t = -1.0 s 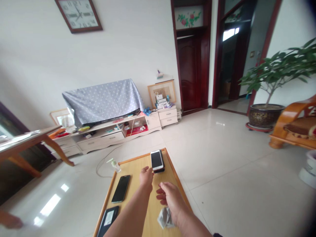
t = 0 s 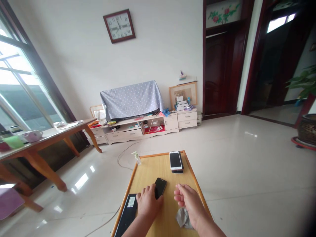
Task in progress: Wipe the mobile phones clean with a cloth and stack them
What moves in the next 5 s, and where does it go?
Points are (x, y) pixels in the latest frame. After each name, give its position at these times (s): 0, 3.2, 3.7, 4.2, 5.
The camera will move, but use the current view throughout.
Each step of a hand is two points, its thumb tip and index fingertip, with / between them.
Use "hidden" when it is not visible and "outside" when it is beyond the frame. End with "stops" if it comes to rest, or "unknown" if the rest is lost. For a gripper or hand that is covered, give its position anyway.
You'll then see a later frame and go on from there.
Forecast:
black phone with large white label: (159, 189) hidden hidden outside outside
small light gray cloth: (183, 218) (153, 218) (155, 223) stops
right hand: (179, 184)/(177, 189) (152, 236)/(149, 223) outside/(149, 236) unknown

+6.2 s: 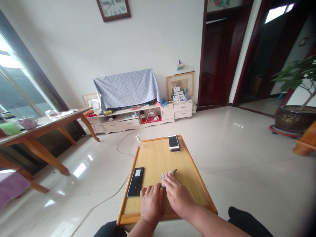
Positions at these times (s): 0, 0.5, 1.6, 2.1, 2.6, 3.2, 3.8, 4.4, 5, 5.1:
black phone with large white label: (168, 178) (167, 176) (164, 179) (166, 178) (162, 183) (162, 181) (165, 180) (165, 180) (162, 183) (163, 185)
small light gray cloth: (166, 177) (165, 172) (174, 168) (160, 185) (164, 175) (162, 177) (171, 173) (170, 175) (170, 175) (170, 177)
left hand: (161, 190)/(163, 187) (157, 188)/(160, 185) (163, 189)/(155, 180) (159, 193)/(156, 180) (161, 194)/(156, 180) (161, 192)/(157, 181) (162, 193)/(159, 182) (162, 192)/(159, 182) (156, 192)/(158, 184) (156, 191)/(159, 185)
right hand: (169, 189)/(162, 178) (169, 184)/(161, 172) (176, 169)/(173, 167) (161, 191)/(157, 182) (164, 181)/(162, 172) (162, 181)/(160, 174) (169, 181)/(168, 174) (167, 186)/(165, 177) (171, 180)/(169, 178) (174, 181)/(171, 183)

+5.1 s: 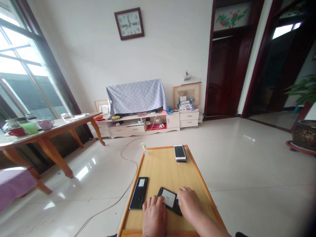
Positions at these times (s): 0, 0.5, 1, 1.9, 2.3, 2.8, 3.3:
black phone with large white label: (170, 200) (168, 200) (170, 199) (169, 197) (173, 192) (170, 195) (172, 194)
small light gray cloth: (178, 191) (179, 203) (179, 192) (172, 192) (163, 195) (177, 185) (181, 186)
left hand: (162, 206)/(165, 200) (173, 211)/(165, 194) (171, 209)/(164, 194) (167, 209)/(160, 190) (163, 205)/(159, 188) (168, 208)/(160, 190) (168, 207)/(162, 191)
right hand: (182, 196)/(179, 198) (183, 204)/(180, 204) (180, 194)/(179, 196) (173, 197)/(170, 192) (165, 201)/(161, 197) (178, 190)/(177, 185) (181, 199)/(179, 189)

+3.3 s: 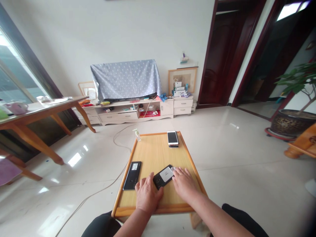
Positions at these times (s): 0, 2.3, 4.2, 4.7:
black phone with large white label: (163, 176) (157, 167) hidden hidden
small light gray cloth: (173, 169) (184, 170) (194, 151) (195, 151)
left hand: (160, 188)/(154, 174) (156, 169)/(157, 176) unknown
right hand: (172, 180)/(170, 172) (185, 166)/(181, 164) (198, 148)/(193, 149) (198, 148)/(194, 148)

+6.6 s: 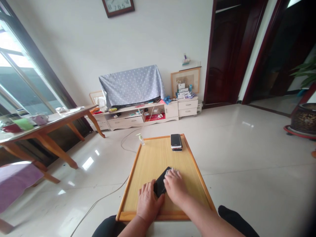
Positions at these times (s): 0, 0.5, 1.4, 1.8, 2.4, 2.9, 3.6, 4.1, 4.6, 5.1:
small light gray cloth: (169, 172) (159, 181) (158, 183) (162, 185) (163, 172) (164, 175) (165, 178) (166, 170) (163, 173) (158, 174)
right hand: (166, 180)/(163, 177) (156, 189)/(153, 181) (157, 193)/(154, 182) (159, 197)/(157, 186) (159, 183)/(155, 177) (176, 179)/(174, 181) (169, 182)/(164, 181) (166, 180)/(164, 172) (160, 183)/(158, 174) (157, 182)/(154, 175)

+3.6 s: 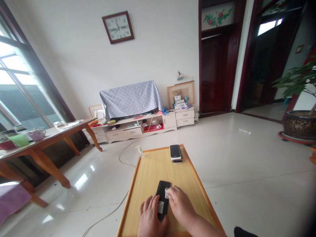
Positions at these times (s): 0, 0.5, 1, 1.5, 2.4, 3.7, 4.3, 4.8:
small light gray cloth: (167, 193) (168, 184) (165, 187) (160, 189) (170, 193) (168, 184) (167, 185) (166, 187)
left hand: (163, 216)/(159, 198) (160, 214)/(156, 197) (157, 212)/(154, 196) (158, 213)/(153, 195) (162, 213)/(159, 200) (152, 206)/(155, 202) (151, 196)/(154, 200) (159, 212)/(152, 197)
right hand: (171, 197)/(166, 196) (168, 195)/(166, 186) (162, 198)/(160, 189) (159, 198)/(155, 190) (173, 203)/(167, 197) (169, 180)/(170, 182) (173, 188)/(169, 188) (169, 190)/(166, 183)

